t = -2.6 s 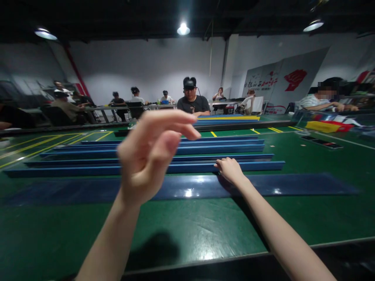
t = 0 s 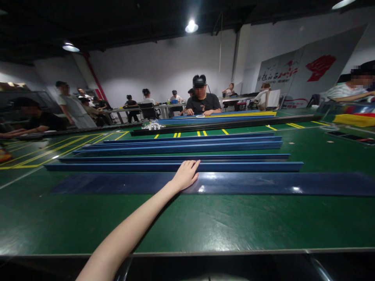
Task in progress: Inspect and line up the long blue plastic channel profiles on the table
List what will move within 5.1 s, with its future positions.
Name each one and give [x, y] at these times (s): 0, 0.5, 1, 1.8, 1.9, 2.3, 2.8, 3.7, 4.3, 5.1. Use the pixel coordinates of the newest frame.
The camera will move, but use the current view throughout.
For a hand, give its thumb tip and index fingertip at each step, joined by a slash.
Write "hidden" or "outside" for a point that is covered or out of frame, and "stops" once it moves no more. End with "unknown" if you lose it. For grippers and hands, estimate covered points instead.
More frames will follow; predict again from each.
long blue plastic channel profile: [172, 165] [170, 164] [168, 165] [155, 165] [148, 165] [143, 165] [140, 164] stops
left hand: [198, 174]/[200, 162] [198, 173]/[200, 163] [205, 166]/[203, 165] [191, 166]/[192, 167] [189, 166]/[189, 166] [189, 166]/[188, 165] [201, 164]/[198, 164] [202, 166]/[200, 164] [204, 167]/[200, 168] [203, 166]/[200, 168]

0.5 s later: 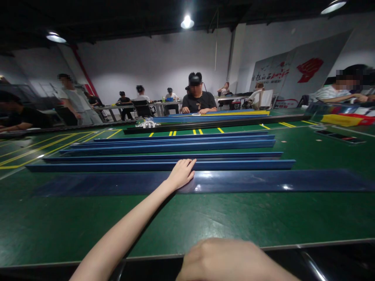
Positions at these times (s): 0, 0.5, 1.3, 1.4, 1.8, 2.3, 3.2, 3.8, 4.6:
long blue plastic channel profile: [165, 163] [164, 164] [149, 164] [142, 164] [137, 164] [133, 164] stops
left hand: [194, 171]/[196, 161] [201, 164]/[199, 164] [187, 165]/[188, 165] [185, 165]/[185, 165] [185, 165]/[184, 163] [197, 163]/[194, 163] [198, 164]/[196, 163] [200, 165]/[196, 166] [199, 165]/[196, 166]
right hand: outside/[182, 278] [237, 162]/[238, 162] [251, 164]/[252, 166] [252, 163]/[254, 166] [247, 163]/[251, 166] [235, 162]/[240, 165] [235, 164]/[239, 165] [238, 164]/[240, 166] [234, 180]/[236, 175]

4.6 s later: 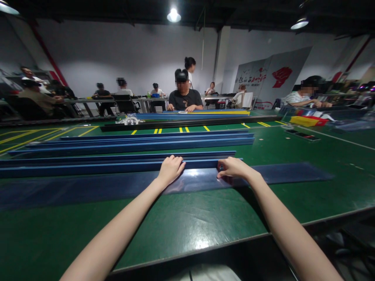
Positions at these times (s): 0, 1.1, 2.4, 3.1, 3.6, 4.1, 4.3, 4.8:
single clear plastic sleeve: [171, 181] [177, 169] [175, 161] stops
left hand: [185, 163]/[181, 164] [188, 158]/[188, 155] [191, 167]/[193, 161] [189, 167]/[191, 157] [189, 167]/[191, 157] [188, 166]/[190, 157] stops
right hand: [218, 176]/[219, 171] [218, 159]/[222, 161] [238, 143]/[240, 147] [223, 150]/[223, 145] [207, 163]/[206, 153] [219, 154]/[216, 154] [225, 152]/[226, 156] [220, 155]/[224, 157]

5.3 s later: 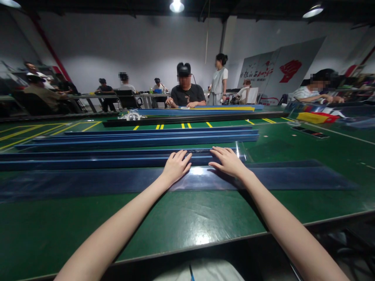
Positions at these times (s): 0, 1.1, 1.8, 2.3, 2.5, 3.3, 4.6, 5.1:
long blue plastic channel profile: [112, 161] [116, 160] [116, 160] [113, 159] [110, 159] [110, 159] [104, 160] [103, 161]
left hand: [190, 163]/[192, 155] [209, 190]/[206, 168] [209, 194]/[205, 173] [211, 196]/[206, 176] [211, 177]/[207, 168] [198, 161]/[199, 153] [200, 164]/[202, 156] [203, 166]/[203, 158]
right hand: [209, 163]/[210, 151] [219, 159]/[216, 151] [219, 159]/[216, 151] [219, 159]/[217, 151] [220, 158]/[218, 147] [222, 158]/[224, 149] [220, 160]/[222, 147] [223, 163]/[223, 153]

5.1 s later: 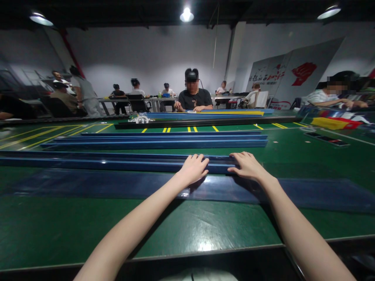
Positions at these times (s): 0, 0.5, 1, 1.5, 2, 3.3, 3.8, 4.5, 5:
single clear plastic sleeve: [178, 163] [177, 164] [174, 165] [169, 163] [164, 164] [153, 164] [148, 163] [142, 163] [137, 163]
left hand: [208, 171]/[207, 163] [210, 171]/[213, 162] [208, 171]/[209, 163] [201, 170]/[197, 165] [208, 172]/[209, 163] [204, 174]/[207, 163] [203, 173]/[203, 166] [205, 175]/[210, 163] [206, 171]/[196, 167]
right hand: [228, 168]/[229, 158] [226, 170]/[226, 159] [225, 171]/[225, 156] [224, 166]/[225, 158] [223, 165]/[225, 163] [236, 165]/[223, 161] [241, 163]/[230, 160] [235, 164]/[222, 160] [240, 162]/[232, 161]

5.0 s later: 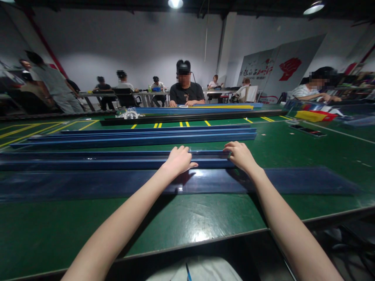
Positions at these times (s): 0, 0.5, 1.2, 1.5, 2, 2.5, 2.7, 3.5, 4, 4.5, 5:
single clear plastic sleeve: [126, 160] [122, 160] [115, 160] [113, 160] [110, 159] stops
left hand: [198, 165]/[188, 161] [200, 169]/[204, 157] [203, 164]/[194, 159] [203, 168]/[201, 158] [202, 167]/[199, 161] [200, 164]/[202, 162] [199, 163]/[202, 161] [200, 164]/[198, 160] stops
right hand: [231, 154]/[223, 154] [227, 157]/[215, 153] [231, 154]/[223, 154] [229, 155]/[219, 153] [240, 148]/[233, 146] [227, 151]/[229, 159] [226, 154]/[231, 160] stops

